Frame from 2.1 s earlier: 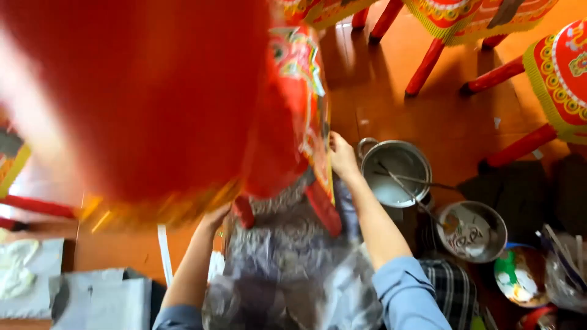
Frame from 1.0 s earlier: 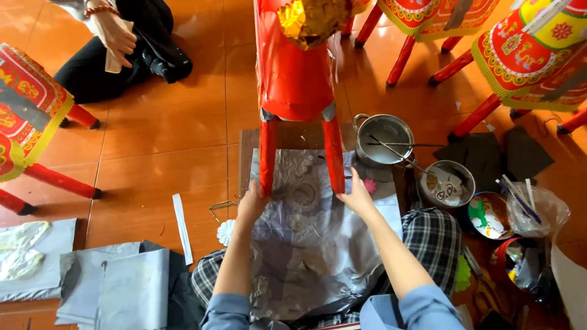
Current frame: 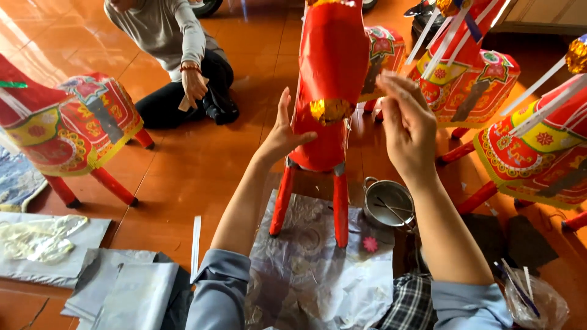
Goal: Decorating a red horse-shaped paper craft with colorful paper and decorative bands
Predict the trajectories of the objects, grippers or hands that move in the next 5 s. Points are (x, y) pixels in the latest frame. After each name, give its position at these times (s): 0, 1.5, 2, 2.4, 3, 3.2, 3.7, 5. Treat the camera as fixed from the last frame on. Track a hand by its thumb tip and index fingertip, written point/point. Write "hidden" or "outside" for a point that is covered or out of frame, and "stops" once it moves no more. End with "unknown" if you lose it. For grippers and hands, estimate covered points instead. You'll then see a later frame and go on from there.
red paper horse with gold foil muzzle: (321, 124) (321, 115) (319, 124) (317, 127) (320, 115) (320, 115) (342, 113) (341, 111)
thin dark glue stick: (394, 213) (394, 213) (394, 213) (394, 213) (384, 196) (374, 213) (395, 182) (327, 146)
left hand: (318, 137)/(287, 87) (317, 137)/(293, 93) (288, 201)/(278, 182) (293, 196)/(280, 181) (269, 221)/(256, 201) (267, 188)/(268, 180) (317, 84)/(327, 83) (311, 80)/(312, 83)
right hand: (383, 99)/(374, 84) (345, 38)/(349, 7) (341, 194)/(353, 173) (337, 199)/(351, 180) (394, 213)/(390, 204) (378, 227)/(378, 223) (400, 218)/(392, 209) (331, 174)/(330, 160)

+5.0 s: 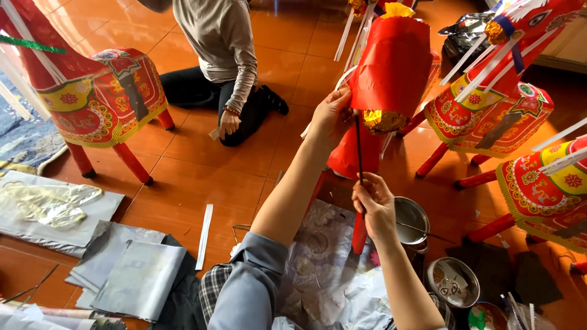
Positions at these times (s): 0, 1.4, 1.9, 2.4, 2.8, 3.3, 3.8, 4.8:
red paper horse with gold foil muzzle: (369, 124) (357, 125) (354, 124) (362, 119) (366, 119) (366, 119) (366, 119) (358, 122)
thin dark glue stick: (360, 160) (353, 147) (407, 218) (426, 225) stops
left hand: (350, 90)/(349, 94) (350, 95)/(346, 93) (339, 94)/(347, 100) (348, 79)/(370, 86) (353, 84)/(376, 79) (351, 83)/(370, 78) (352, 93)/(362, 80) (356, 97)/(355, 86)
right hand: (358, 189)/(359, 174) (357, 173)/(349, 166) (407, 239)/(405, 232) (433, 125)/(433, 113) (427, 17)/(419, 2) (412, 28)/(412, 14) (411, 30)/(410, 16) (398, 29)/(407, 12)

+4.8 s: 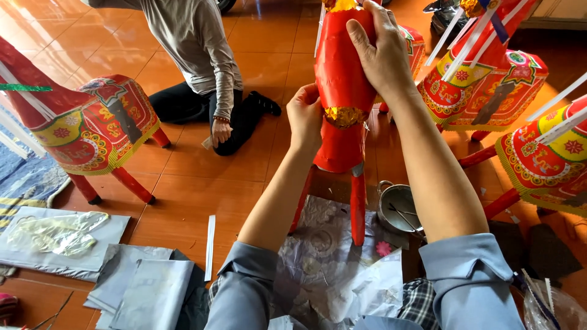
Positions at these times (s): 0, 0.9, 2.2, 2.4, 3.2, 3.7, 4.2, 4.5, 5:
red paper horse with gold foil muzzle: (342, 119) (339, 124) (346, 115) (344, 113) (342, 112) (341, 108) (341, 111) (326, 145) (326, 145)
left hand: (328, 97)/(326, 85) (354, 83)/(354, 81) (359, 82)/(347, 83) (359, 82)/(347, 83) (316, 73)/(332, 81) (314, 82)/(345, 85) (307, 85)/(344, 86) (287, 157)/(316, 167) (257, 254)/(259, 253)
right hand: (351, 22)/(362, 1) (345, 23)/(357, 9) (338, 144)/(336, 129) (333, 142)/(338, 134) (372, 127)/(380, 98) (370, 91)/(396, 61) (359, 107)/(394, 66) (429, 199)/(444, 174) outside

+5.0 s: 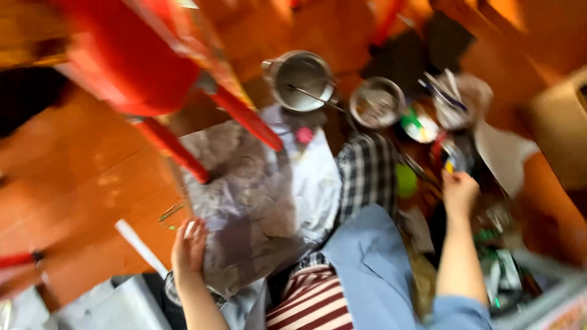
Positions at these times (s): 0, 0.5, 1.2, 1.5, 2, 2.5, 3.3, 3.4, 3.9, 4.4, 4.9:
thin dark glue stick: (319, 99) (319, 99) (319, 99) (319, 99) (303, 94) (284, 114) (274, 172) (263, 171) (244, 179) (214, 225) (214, 223)
red and yellow decorative paper panel with white back: (504, 158) (510, 149) (409, 141) (245, 195) (247, 200) (249, 199) (244, 204) (243, 205) (238, 206) (235, 202) (221, 212)
left hand: (186, 226)/(189, 223) (185, 226)/(194, 216) (212, 209)/(220, 194) (211, 212)/(221, 196) (220, 220)/(215, 211) (231, 228)/(214, 209) (231, 228)/(212, 216) (232, 229)/(213, 217) (230, 234)/(210, 221) (226, 234)/(200, 229) (210, 241)/(186, 232)
right hand: (445, 171)/(447, 177) (488, 167)/(485, 172) (364, 162)/(366, 160) (244, 231)/(243, 227) (314, 115)/(312, 106) (296, 140)/(293, 132) (300, 185)/(287, 177) (290, 185)/(277, 178) (269, 193)/(258, 185) (244, 219)/(227, 223) (239, 222)/(228, 221)

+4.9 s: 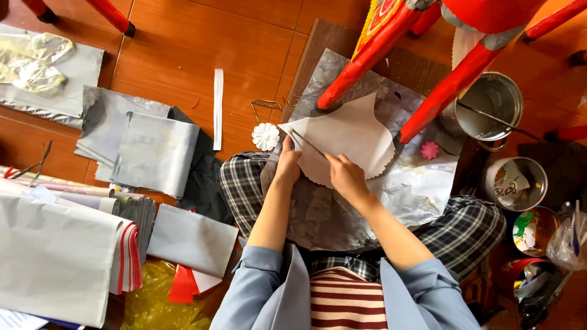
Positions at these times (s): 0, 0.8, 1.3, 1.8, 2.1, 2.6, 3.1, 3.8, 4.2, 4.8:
thin dark glue stick: (310, 145) (367, 169) (384, 128) (417, 158) (400, 141) (469, 160) (455, 117) (380, 128) (338, 140) (382, 123)
left hand: (307, 157)/(289, 131) (303, 158)/(292, 131) (303, 160)/(295, 132) (302, 160)/(294, 133) (301, 159)/(294, 133) (306, 158)/(297, 134) (315, 155)/(298, 128) (310, 161)/(297, 134) (311, 161)/(301, 135) (310, 162)/(302, 136)
right hand: (334, 164)/(325, 154) (397, 200)/(385, 190) (395, 156)/(394, 149) (439, 178)/(433, 174) (420, 168)/(419, 164) (488, 191)/(487, 185) (440, 150)/(449, 138) (388, 151)/(383, 140) (353, 167)/(347, 153) (391, 155)/(388, 139)

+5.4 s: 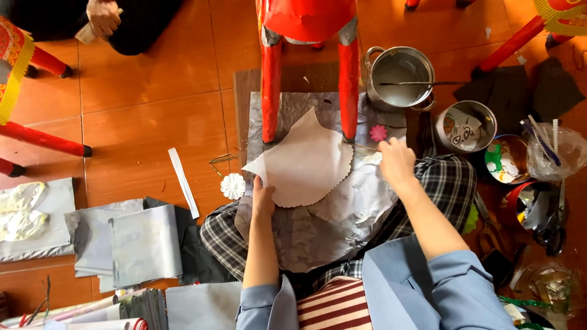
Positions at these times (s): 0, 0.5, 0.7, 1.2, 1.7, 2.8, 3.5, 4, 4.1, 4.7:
thin dark glue stick: (367, 145) (414, 116) (411, 96) (416, 94) stops
red and yellow decorative paper panel with white back: (303, 163) (307, 162) (306, 161) (322, 161) (341, 157) (309, 61) (306, 49) (304, 61) (282, 75) hidden
left hand: (275, 189)/(260, 170) (275, 182)/(260, 174) (279, 182)/(264, 167) (326, 177)/(311, 151) (271, 120)/(280, 109) outside/(249, 4) outside outside (249, 12)/(252, 11) (245, 41)/(236, 26)
right hand: (386, 156)/(381, 152) (433, 139)/(429, 137) (429, 111)/(427, 112) (305, 136)/(312, 139) (365, 128)/(356, 126) outside/(365, 5) outside (344, 3)/(340, 8) (343, 11)/(340, 16) (338, 21)/(336, 32)

